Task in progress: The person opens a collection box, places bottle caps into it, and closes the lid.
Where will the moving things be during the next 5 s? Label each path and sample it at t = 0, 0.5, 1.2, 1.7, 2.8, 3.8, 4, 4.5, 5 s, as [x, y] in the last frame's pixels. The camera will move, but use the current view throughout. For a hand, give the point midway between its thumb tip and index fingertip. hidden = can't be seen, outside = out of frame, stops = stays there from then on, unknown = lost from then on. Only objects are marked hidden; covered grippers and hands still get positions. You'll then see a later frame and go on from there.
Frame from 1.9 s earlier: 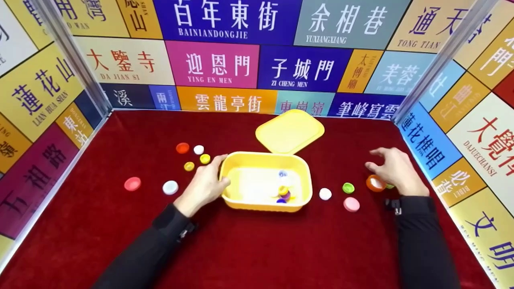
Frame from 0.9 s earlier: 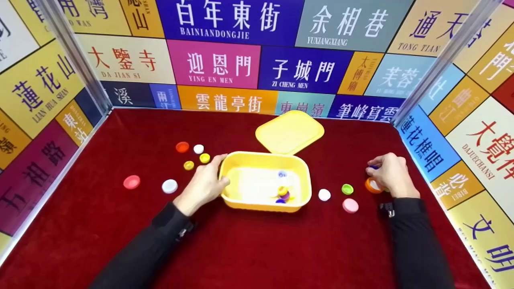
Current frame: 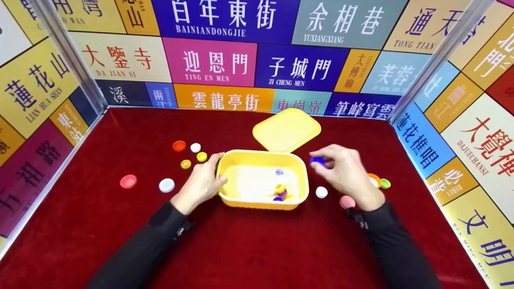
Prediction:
dark blue bottle cap: [317, 161] [291, 185] [293, 196] stops
large orange bottle cap: [373, 181] [373, 181] [373, 181] [373, 181] [373, 181] [366, 175] [365, 172] [345, 161] [307, 169]
right hand: [316, 156] [289, 181] [288, 182] [293, 173] [358, 170] [364, 170] [362, 167] [342, 157] [305, 165]

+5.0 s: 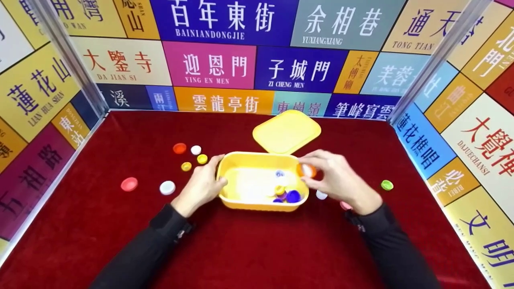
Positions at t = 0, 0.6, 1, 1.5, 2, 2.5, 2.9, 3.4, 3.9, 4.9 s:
large orange bottle cap: [307, 170] [285, 185] stops
green bottle cap: [387, 185] [387, 185] [387, 185] [387, 185] [387, 185] [387, 185] [384, 184] [381, 183] [378, 182] [348, 162]
right hand: [304, 167] [284, 179] [286, 176] [288, 173] [303, 163] [327, 156] [355, 158] [382, 176] [382, 178] [348, 158]

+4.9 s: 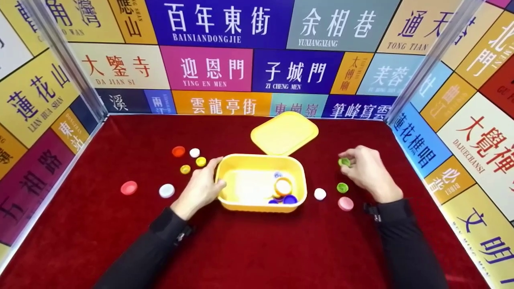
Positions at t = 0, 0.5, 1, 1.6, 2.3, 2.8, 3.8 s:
green bottle cap: [345, 162] [302, 169] [271, 198] stops
right hand: [345, 159] [302, 167] [281, 186] [283, 181] [287, 177] [313, 166] [344, 183]

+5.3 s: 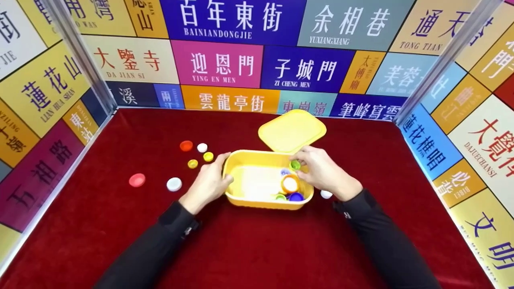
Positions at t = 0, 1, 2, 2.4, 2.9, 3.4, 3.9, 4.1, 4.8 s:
green bottle cap: [296, 165] [294, 175] stops
white bottle cap: [326, 193] [326, 193] [326, 193] [326, 193] [327, 191] [327, 180] [280, 178] [263, 186] [263, 195]
right hand: [298, 163] [307, 160] [323, 174] [324, 188] [326, 190] [325, 178] [279, 179] [264, 184] [267, 179]

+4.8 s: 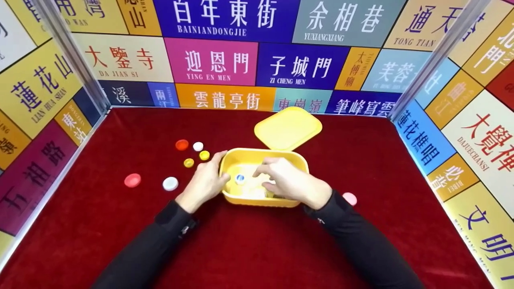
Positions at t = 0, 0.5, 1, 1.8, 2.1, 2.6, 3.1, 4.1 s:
light pink bottle cap: [349, 199] [349, 199] [349, 199] [349, 199] [349, 199] [348, 199] [346, 198] [329, 178]
right hand: [264, 177] [273, 176] [298, 167] [338, 184] [343, 191] [346, 195] [344, 194] [326, 174]

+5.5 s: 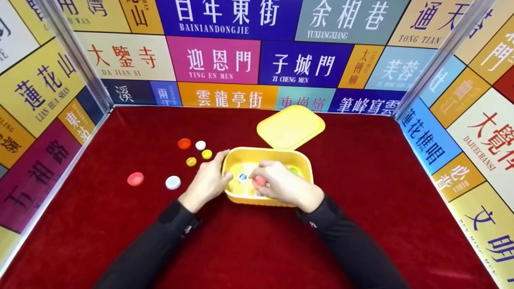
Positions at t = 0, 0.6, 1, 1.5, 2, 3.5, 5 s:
coral red bottle cap: [136, 179] [136, 179] [136, 179] [136, 179] [136, 179] hidden [156, 166]
left hand: [234, 158] [234, 158] [235, 158] [234, 158] [234, 158] [175, 159] [165, 161]
right hand: [258, 180] [261, 176] [265, 167] [294, 147] [304, 162] stops

